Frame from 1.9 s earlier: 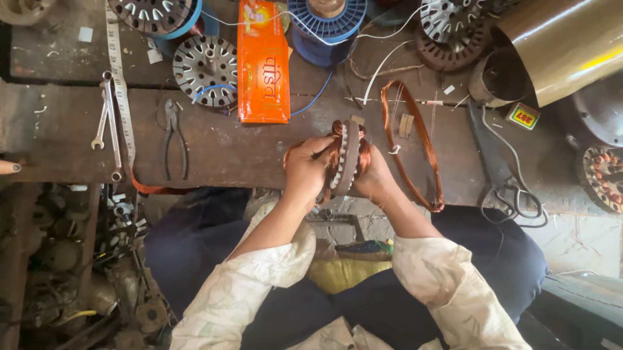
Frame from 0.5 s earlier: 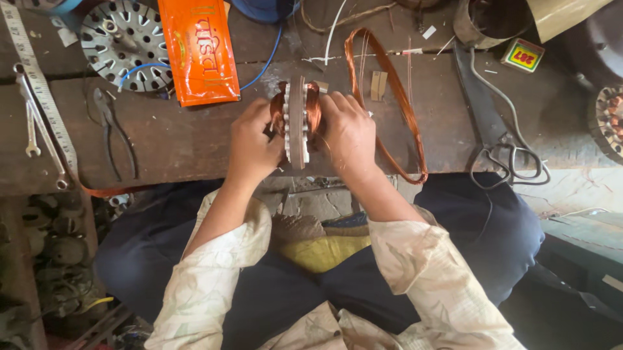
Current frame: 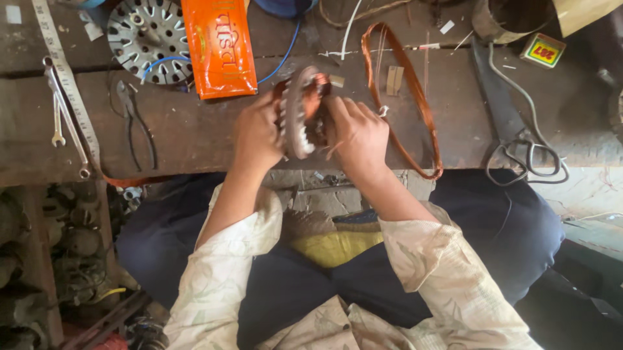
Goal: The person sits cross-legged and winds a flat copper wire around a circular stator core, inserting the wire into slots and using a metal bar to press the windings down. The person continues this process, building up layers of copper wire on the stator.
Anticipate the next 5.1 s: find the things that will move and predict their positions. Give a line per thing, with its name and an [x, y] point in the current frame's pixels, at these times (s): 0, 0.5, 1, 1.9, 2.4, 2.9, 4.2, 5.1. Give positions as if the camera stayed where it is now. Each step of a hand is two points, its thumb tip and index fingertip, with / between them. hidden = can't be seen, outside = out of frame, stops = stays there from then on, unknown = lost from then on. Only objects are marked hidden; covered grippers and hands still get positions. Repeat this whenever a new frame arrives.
circular stator core with copper windings: [303, 112] [310, 115] [306, 116] [307, 133] [307, 149] [303, 135] [295, 136] [298, 138]
left hand: [294, 121]/[291, 103] [312, 123]/[294, 68] [310, 115]/[296, 74] [310, 114]/[310, 85] [298, 130]/[310, 105] [284, 136]/[282, 114] [289, 152]/[297, 137] [299, 157]/[301, 122]
right hand: [329, 114]/[332, 105] [330, 123]/[330, 111] [321, 126]/[331, 112] [326, 122]/[336, 114] [336, 128]/[333, 111] [330, 157]/[327, 133] [341, 141]/[331, 132] [329, 151]/[325, 142]

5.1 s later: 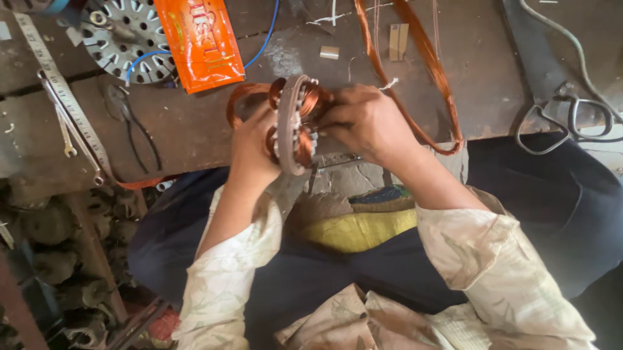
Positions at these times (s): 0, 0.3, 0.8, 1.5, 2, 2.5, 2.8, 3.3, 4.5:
circular stator core with copper windings: [294, 123] [304, 116] [319, 118] [299, 116] [297, 114] [310, 113] [304, 112] [306, 106] [304, 110]
left hand: [297, 144]/[294, 106] [292, 133]/[290, 116] [295, 128]/[292, 118] [285, 134]/[289, 118] [277, 144]/[286, 123] [232, 137]/[235, 91] [271, 135]/[227, 103] [305, 118]/[231, 69] [309, 116]/[302, 105]
right hand: [329, 134]/[324, 124] [335, 132]/[327, 120] [335, 135]/[329, 116] [329, 127]/[325, 117] [328, 122]/[322, 111] [331, 130]/[324, 97] [325, 128]/[322, 105] [337, 139]/[330, 121] [323, 110]/[334, 100]

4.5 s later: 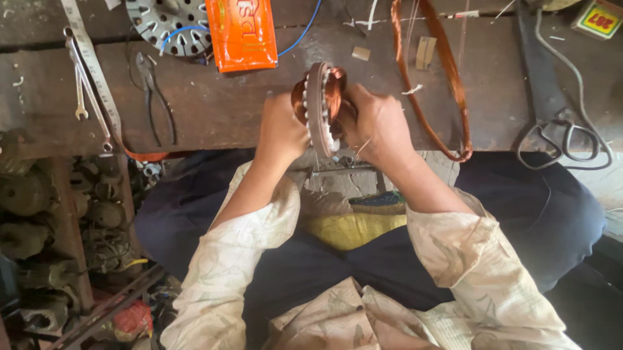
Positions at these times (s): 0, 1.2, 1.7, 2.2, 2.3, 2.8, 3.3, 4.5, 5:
circular stator core with copper windings: [320, 107] [334, 118] [326, 120] [330, 125] [329, 120] [317, 108] [326, 97] [324, 112] [324, 111]
left hand: [325, 112]/[319, 102] [315, 117]/[319, 79] [308, 126]/[303, 105] [311, 127]/[313, 111] [314, 122]/[310, 103] [310, 111]/[309, 100] [318, 111]/[314, 100] [317, 113]/[308, 92] [329, 117]/[314, 65]
right hand: [339, 109]/[350, 101] [354, 116]/[354, 90] [351, 127]/[350, 98] [352, 134]/[348, 120] [356, 133]/[352, 112] [348, 110]/[347, 97] [349, 96]/[349, 85] [343, 119]/[351, 90] [345, 111]/[345, 96]

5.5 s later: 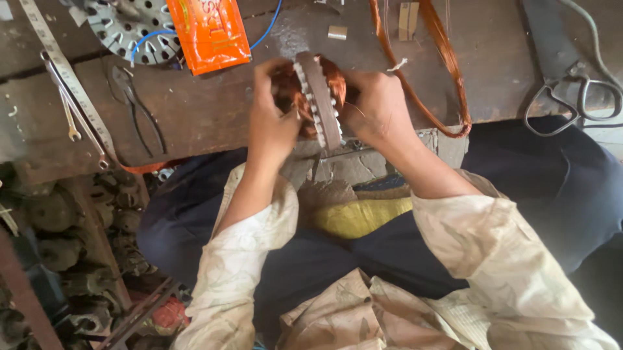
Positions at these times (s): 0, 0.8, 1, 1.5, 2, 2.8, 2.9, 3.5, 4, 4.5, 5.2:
circular stator core with copper windings: [315, 100] [305, 108] [308, 111] [310, 109] [316, 105] [323, 99] [322, 98] [320, 94] [324, 87] [328, 94] [304, 106]
left hand: [303, 103]/[285, 63] [314, 96]/[294, 58] [316, 99]/[303, 59] [311, 99]/[311, 64] [323, 95]/[313, 55] [325, 89]/[308, 47] [323, 89]/[306, 47] [312, 95]/[301, 47] [318, 89]/[302, 47] [322, 89]/[305, 46] [313, 82]/[304, 53]
right hand: [344, 99]/[335, 77] [328, 98]/[330, 87] [329, 98]/[332, 90] [331, 99]/[344, 93] [330, 96]/[338, 81] [341, 95]/[333, 73] [341, 99]/[337, 72] [347, 94]/[341, 69] [350, 85]/[349, 62] [355, 103]/[351, 96] [363, 120]/[332, 94]

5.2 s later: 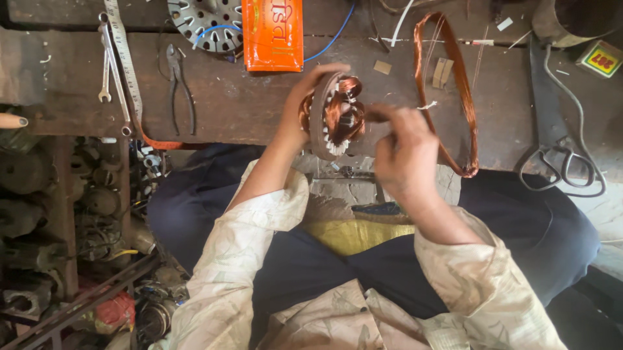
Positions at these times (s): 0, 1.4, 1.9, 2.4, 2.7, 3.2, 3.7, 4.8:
circular stator core with copper windings: [333, 115] [385, 110] [387, 113] [375, 105] [380, 109] stops
left hand: [347, 95]/[347, 68] [364, 128]/[352, 62] [389, 125]/[375, 66] [361, 101]/[358, 76] [373, 112]/[366, 85] [374, 115]/[366, 90] [378, 124]/[370, 100] [371, 126]/[357, 75]
right hand: [395, 137]/[376, 108] [446, 79]/[403, 93] [442, 71]/[415, 76] [376, 154]/[389, 123] [380, 141]/[387, 129] [377, 140]/[386, 129] [374, 138]/[390, 135] [385, 148]/[392, 130]

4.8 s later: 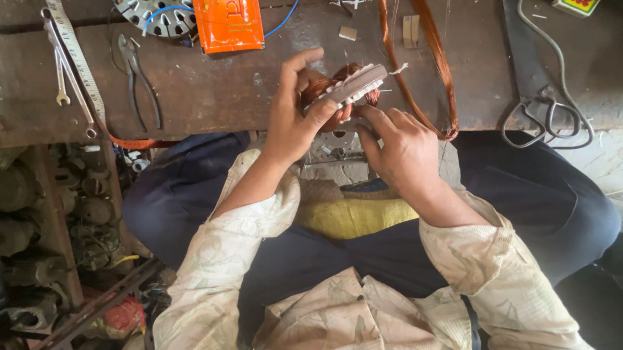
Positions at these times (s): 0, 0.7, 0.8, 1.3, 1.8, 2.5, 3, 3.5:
circular stator core with copper windings: [348, 92] [341, 97] [337, 99] [322, 107] [312, 90] [338, 62] [347, 56] [338, 26]
left hand: [332, 108]/[316, 54] [303, 102]/[304, 55] [296, 104]/[301, 55] [275, 107]/[285, 58] [257, 82]/[278, 60] [344, 28]/[343, 8] [346, 25]/outside [338, 37]/outside
right hand: [359, 129]/[363, 109] [368, 123]/[368, 115] [370, 122]/[372, 114] [379, 116]/[380, 108] [380, 115]/[380, 107] [456, 70]/[452, 55] [485, 55]/[485, 41] [460, 45]/[462, 37]

